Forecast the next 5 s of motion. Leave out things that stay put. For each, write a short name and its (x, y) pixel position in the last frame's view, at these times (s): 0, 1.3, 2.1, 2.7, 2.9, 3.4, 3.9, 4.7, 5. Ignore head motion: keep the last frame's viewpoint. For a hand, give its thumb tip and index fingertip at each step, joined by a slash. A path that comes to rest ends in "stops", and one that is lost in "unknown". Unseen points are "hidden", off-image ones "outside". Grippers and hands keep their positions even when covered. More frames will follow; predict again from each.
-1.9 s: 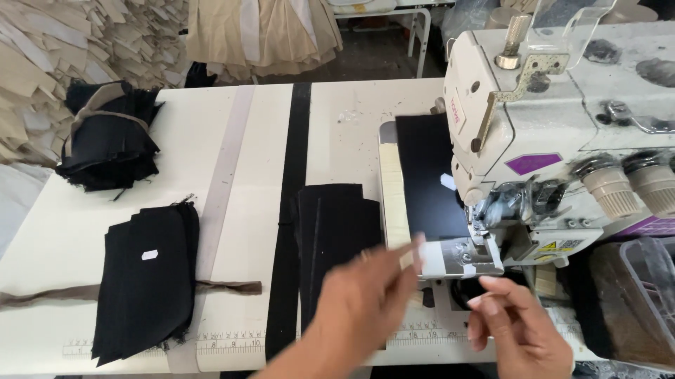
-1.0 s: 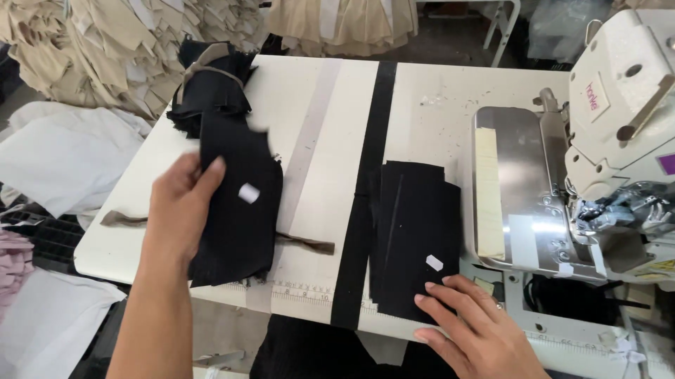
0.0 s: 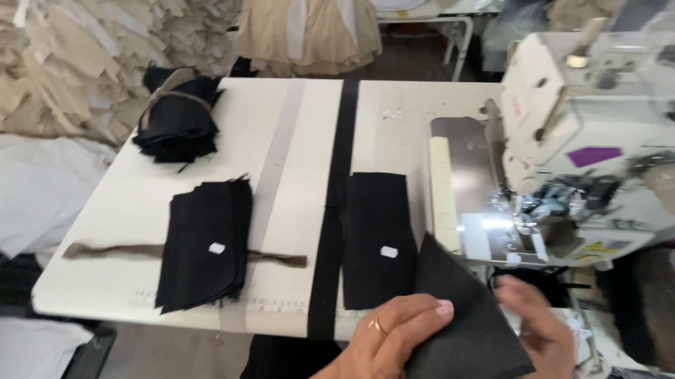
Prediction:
black fabric piece with white sticker: (469, 321) (503, 306) (498, 266) (493, 208) (495, 183) (464, 110) (218, 193) (227, 239) (227, 239)
black fabric piece with white sticker: (380, 240) (380, 240) (380, 240) (380, 240) (380, 240) (380, 240) (380, 240) (468, 310) (503, 318)
left hand: (439, 343)/(451, 306) (492, 288)/(479, 238) (488, 290)/(479, 241) (486, 294)/(480, 244) (482, 279)/(482, 233) (440, 79)/(432, 84) (202, 187)/(197, 163) (453, 341)/(465, 312) (487, 282)/(469, 232)
right hand: (485, 355)/(484, 320) (537, 333)/(543, 302) (531, 311)/(535, 289) (533, 290)/(534, 267) (529, 298)/(528, 275) (439, 329)/(427, 319) (401, 317)/(393, 291) (496, 363)/(493, 337) (521, 354)/(554, 309)

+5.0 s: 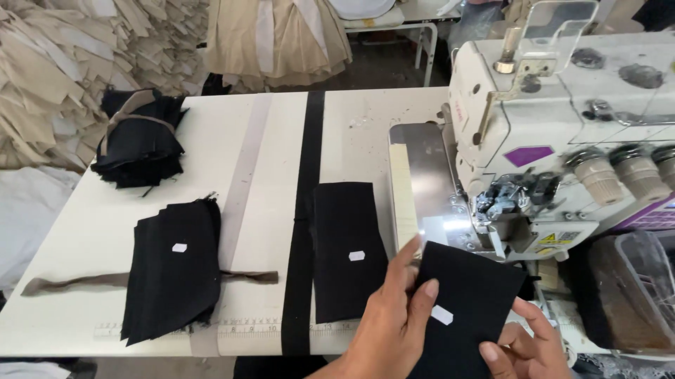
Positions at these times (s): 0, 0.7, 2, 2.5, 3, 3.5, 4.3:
black fabric piece with white sticker: (464, 316) (467, 307) (466, 302) (456, 260) (449, 214) (433, 144) (187, 259)
left hand: (432, 285)/(417, 237) (441, 287)/(430, 239) (438, 287)/(430, 240) (437, 289)/(430, 242) (433, 292)/(428, 247) (427, 139)/(392, 117) (165, 253)/(135, 233)
right hand: (485, 349)/(514, 302) (507, 305)/(513, 283) (499, 309)/(503, 288) (493, 296)/(495, 280) (490, 285)/(490, 268) (412, 323)/(404, 317) (372, 317)/(360, 297)

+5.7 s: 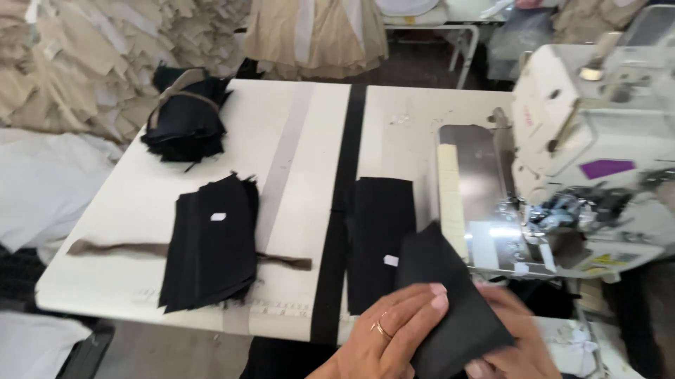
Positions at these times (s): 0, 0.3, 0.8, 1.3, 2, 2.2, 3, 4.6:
black fabric piece with white sticker: (454, 305) (489, 315) (505, 316) (503, 311) (496, 273) (496, 240) (483, 154) (233, 239)
black fabric piece with white sticker: (382, 240) (382, 240) (382, 240) (382, 240) (382, 240) (382, 240) (382, 240) (482, 314)
left hand: (417, 330)/(440, 295) (477, 290)/(454, 242) (500, 287)/(495, 246) (495, 287)/(490, 241) (491, 294)/(492, 249) (491, 296)/(494, 250) (490, 150)/(445, 108) (462, 305)/(451, 267)
right hand: (468, 347)/(464, 331) (519, 355)/(547, 307) (535, 354)/(540, 325) (527, 349)/(531, 318) (520, 325)/(527, 300) (521, 307)/(526, 282) (481, 325)/(477, 305) (495, 363)/(517, 318)

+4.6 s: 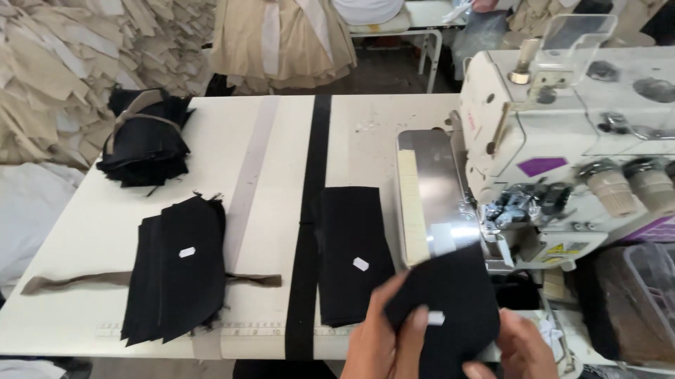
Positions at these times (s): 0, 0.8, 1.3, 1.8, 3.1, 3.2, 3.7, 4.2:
black fabric piece with white sticker: (448, 314) (476, 309) (474, 304) (474, 291) (445, 157) (441, 153) (291, 110) (189, 249)
left hand: (423, 308)/(413, 271) (456, 290)/(451, 246) (454, 285)/(448, 239) (455, 289)/(449, 237) (429, 186)/(420, 156) (442, 155)/(402, 114) (270, 112)/(255, 79) (190, 258)/(149, 236)
right hand: (467, 360)/(486, 313) (501, 362)/(499, 327) (499, 352)/(499, 318) (500, 340)/(500, 311) (462, 319)/(458, 292) (441, 322)/(427, 308) (379, 327)/(368, 296) (374, 316)/(362, 292)

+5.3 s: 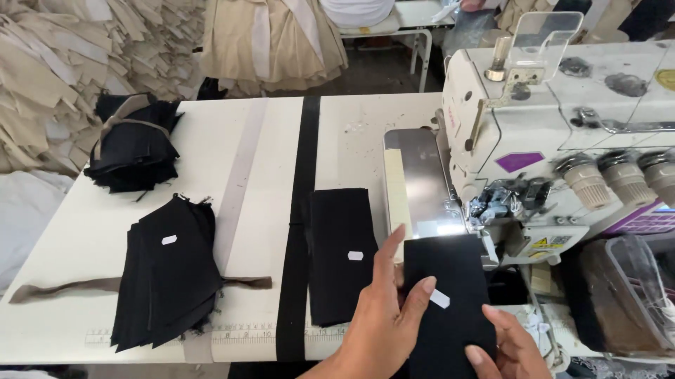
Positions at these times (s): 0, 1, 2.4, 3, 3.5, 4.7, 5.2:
black fabric piece with white sticker: (448, 307) (457, 304) (432, 167) (260, 131) (184, 262) stops
black fabric piece with white sticker: (343, 255) (343, 255) (343, 255) (343, 255) (341, 244) (463, 306) (460, 301)
left hand: (428, 280)/(398, 229) (437, 289)/(430, 243) (404, 202)/(414, 197) (226, 115)/(229, 97) (221, 285)/(200, 261) (444, 283)/(432, 239) (440, 287)/(431, 239)
right hand: (472, 350)/(484, 309) (483, 344)/(483, 312) (464, 312)/(459, 290) (361, 331)/(351, 302) (375, 304)/(372, 290) (499, 338)/(501, 307) (492, 340)/(495, 304)

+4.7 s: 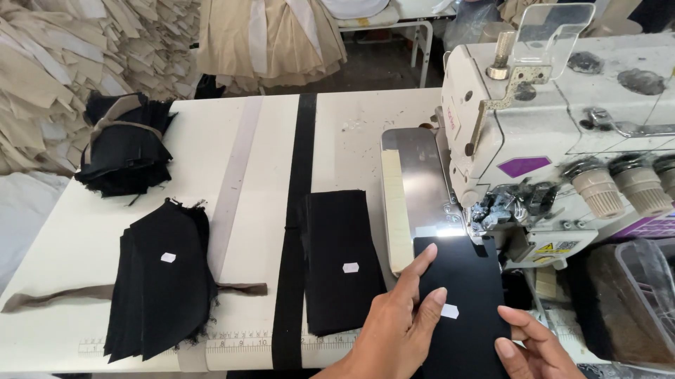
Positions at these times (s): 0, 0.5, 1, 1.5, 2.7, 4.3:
black fabric piece with white sticker: (462, 314) (458, 307) (453, 279) (444, 233) (211, 147) (145, 292)
black fabric piece with white sticker: (344, 261) (344, 261) (344, 261) (344, 261) (344, 261) (469, 346)
left hand: (441, 293)/(429, 244) (437, 296)/(428, 245) (435, 298)/(437, 252) (433, 298)/(436, 252) (188, 143)/(181, 115) (410, 367)/(421, 317)
right hand: (499, 344)/(502, 312) (493, 346)/(496, 309) (490, 322)/(495, 290) (484, 296)/(489, 268) (361, 329)/(350, 301) (466, 330)/(463, 294)

